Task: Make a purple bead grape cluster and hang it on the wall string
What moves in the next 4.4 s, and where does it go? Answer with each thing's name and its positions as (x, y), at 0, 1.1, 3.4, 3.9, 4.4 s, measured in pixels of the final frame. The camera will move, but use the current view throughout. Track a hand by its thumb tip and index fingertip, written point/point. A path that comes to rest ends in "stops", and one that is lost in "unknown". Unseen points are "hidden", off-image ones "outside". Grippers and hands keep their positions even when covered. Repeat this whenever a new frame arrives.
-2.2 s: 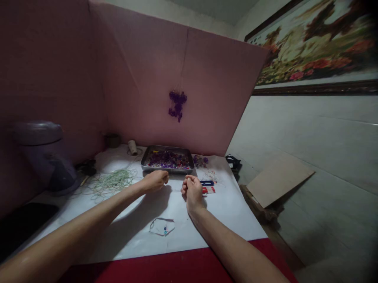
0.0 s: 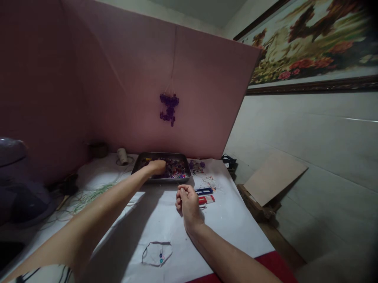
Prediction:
left hand: (170, 168)/(168, 165) (170, 172)/(169, 167) (151, 155)/(152, 163) (161, 170)/(160, 166) (165, 168)/(163, 164)

